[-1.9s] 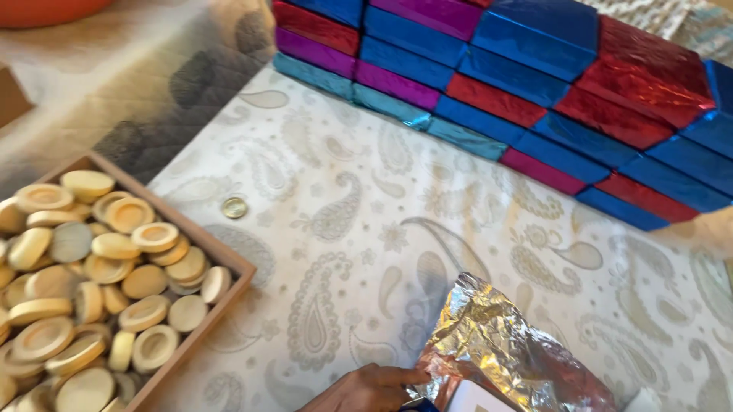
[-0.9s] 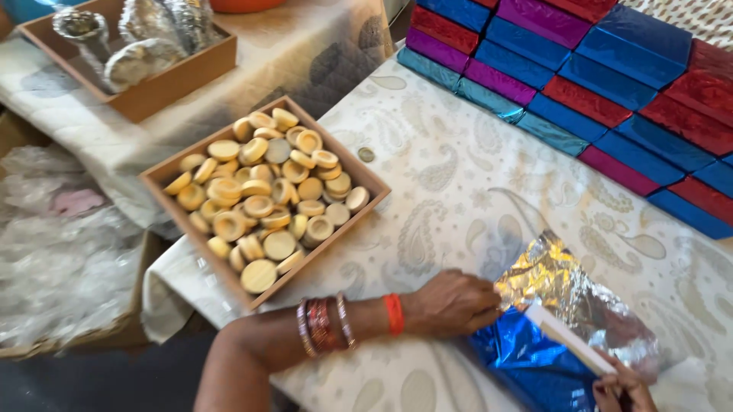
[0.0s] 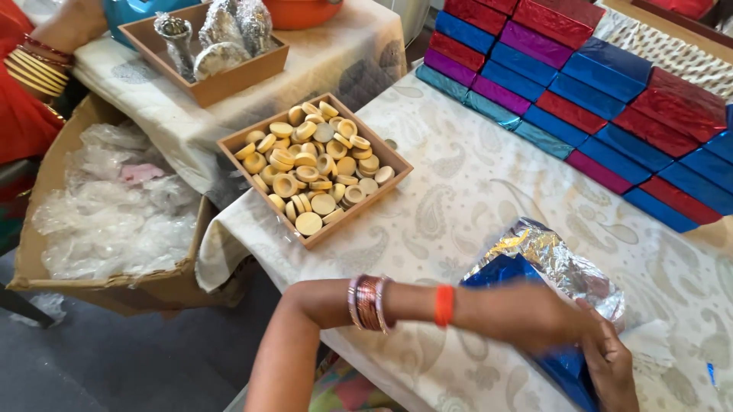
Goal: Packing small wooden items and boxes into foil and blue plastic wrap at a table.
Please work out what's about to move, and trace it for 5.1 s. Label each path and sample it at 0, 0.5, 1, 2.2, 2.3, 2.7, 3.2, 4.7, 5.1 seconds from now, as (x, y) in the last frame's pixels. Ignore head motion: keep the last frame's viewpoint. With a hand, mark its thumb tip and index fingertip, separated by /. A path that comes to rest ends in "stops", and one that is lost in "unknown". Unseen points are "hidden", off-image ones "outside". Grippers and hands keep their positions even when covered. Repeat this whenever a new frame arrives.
small box in blue foil wrap: (547, 307) (570, 344) (567, 337) (547, 334) (547, 335) (549, 332) (550, 333) (557, 339) (559, 337)
left hand: (562, 344)/(576, 337) (567, 342)/(572, 331) (569, 337)/(583, 308) (549, 327)/(553, 306) (550, 326)/(555, 303) (552, 327)/(553, 299) (549, 331)/(545, 305) (501, 353)/(539, 320) (509, 343)/(536, 307)
right hand: (579, 333)/(583, 306) (597, 359)/(601, 333) (594, 354)/(597, 330) (587, 292)/(608, 264) (575, 286)/(594, 266) (591, 282)/(591, 279) (588, 311)/(589, 309) (574, 349)/(565, 328) (562, 347)/(556, 329)

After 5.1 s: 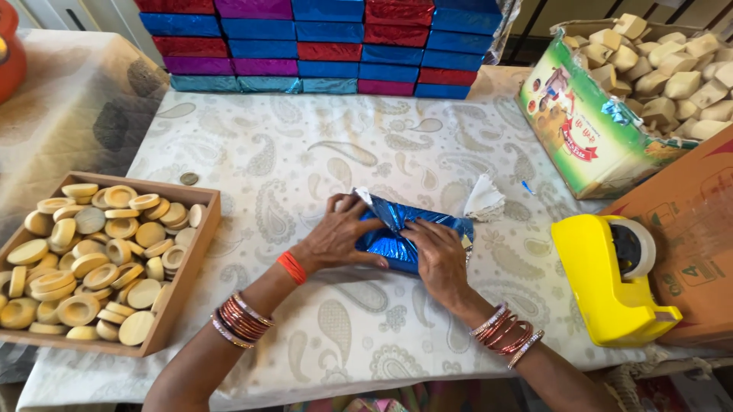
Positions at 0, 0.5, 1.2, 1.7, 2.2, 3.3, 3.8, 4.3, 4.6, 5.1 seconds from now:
small box in blue foil wrap: (412, 235) (399, 237) (385, 236) (390, 231) (399, 227) (410, 224) (410, 227) stops
left hand: (384, 267)/(386, 224) (358, 238)/(373, 194) (318, 219)/(327, 221) (401, 271)/(407, 218) (395, 271)/(405, 226) (402, 265)/(413, 228) (409, 248)/(412, 225) (403, 244)/(408, 232) (405, 230)/(404, 224) (401, 222)/(404, 211)
right hand: (418, 240)/(406, 230) (419, 244)/(400, 235) (416, 239)/(396, 233) (412, 244)/(403, 233) (445, 225)/(436, 206) (437, 260)/(423, 233) (434, 259)/(423, 237) (429, 265)/(424, 237) (430, 268)/(415, 250) (407, 258)/(406, 231)

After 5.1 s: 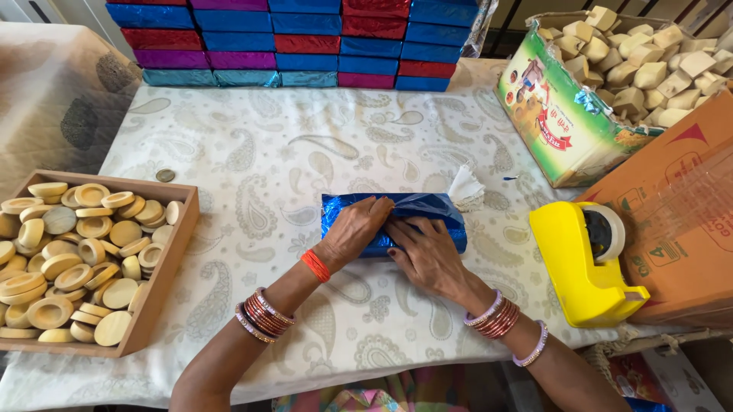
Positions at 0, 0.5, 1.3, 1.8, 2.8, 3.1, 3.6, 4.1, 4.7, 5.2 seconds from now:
left hand: (384, 216)/(387, 205) (382, 219)/(387, 205) (383, 216)/(386, 211) (390, 227)/(391, 221) (398, 253)/(393, 228) (399, 254)/(393, 228) (401, 258)/(404, 220) (401, 256)/(412, 224) stops
right hand: (391, 251)/(389, 224) (396, 228)/(394, 219) (392, 219)/(421, 190) (407, 212)/(415, 195) (463, 195)/(473, 170) (436, 214)/(428, 205) (444, 226)/(431, 220) (467, 242)/(455, 234) (655, 299)/(649, 288) (649, 293)/(642, 280)

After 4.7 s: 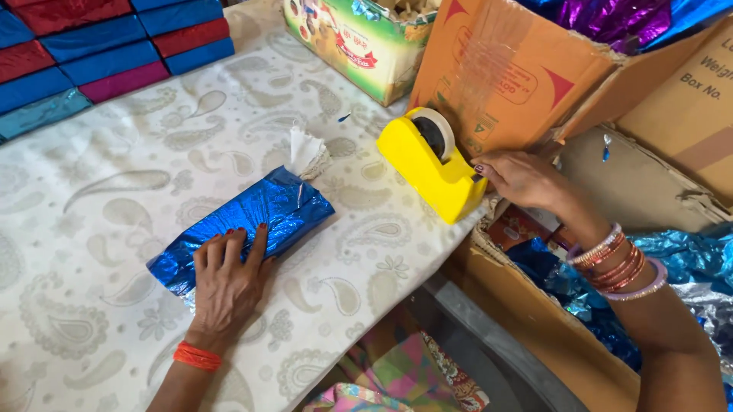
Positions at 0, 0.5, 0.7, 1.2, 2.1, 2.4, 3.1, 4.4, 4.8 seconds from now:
small box in blue foil wrap: (244, 231) (243, 233) (243, 230) (243, 231) (241, 234) (240, 235) (239, 238) (233, 241) (233, 241)
right hand: (484, 168)/(477, 161) (478, 166)/(469, 157) (479, 165)/(473, 158) (491, 187)/(494, 161) (482, 189)/(498, 177) (482, 194)/(496, 179) (350, 243)/(351, 239) (283, 206)/(279, 219) (283, 225)/(278, 221)

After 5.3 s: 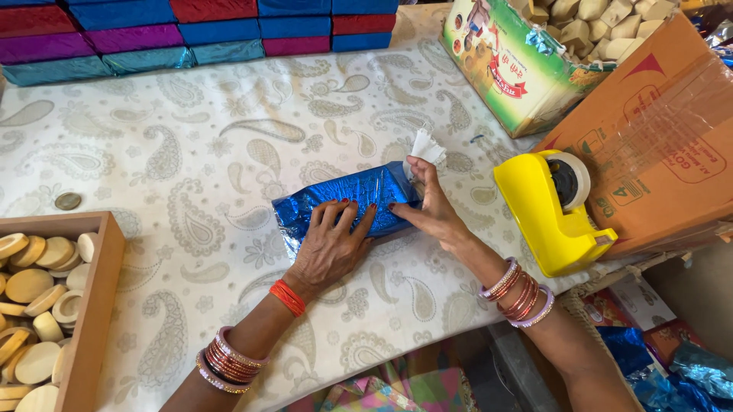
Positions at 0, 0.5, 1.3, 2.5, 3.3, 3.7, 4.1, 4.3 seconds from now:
left hand: (370, 242)/(373, 206) (369, 240)/(369, 204) (327, 258)/(329, 228) (339, 254)/(334, 232) stops
right hand: (391, 209)/(411, 159) (393, 175)/(400, 145) (380, 227)/(354, 213) (631, 251)/(627, 228) (611, 231)/(604, 222) (615, 259)/(631, 229) (604, 260)/(615, 250) (597, 259)/(611, 251)

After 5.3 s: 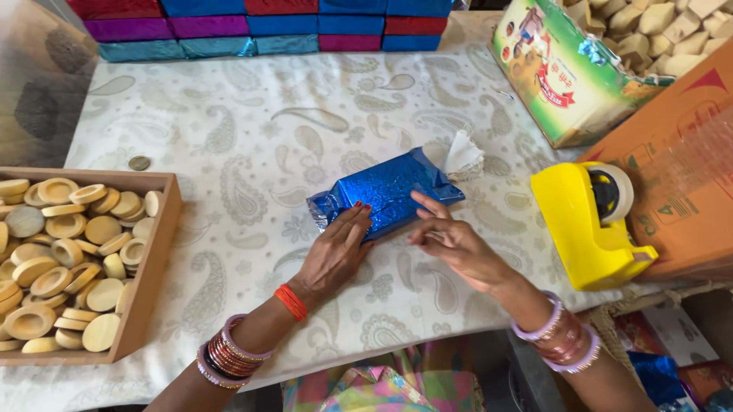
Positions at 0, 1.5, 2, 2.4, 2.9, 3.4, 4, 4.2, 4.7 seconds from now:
small box in blue foil wrap: (386, 195) (379, 196) (372, 198) stops
right hand: (422, 249)/(418, 244) (396, 222)/(386, 186) (398, 217)/(344, 198) (385, 219)/(334, 202) (365, 214)/(321, 207) (359, 212)/(313, 204) (362, 206)/(308, 186) (372, 211)/(309, 176) (377, 208)/(313, 166)

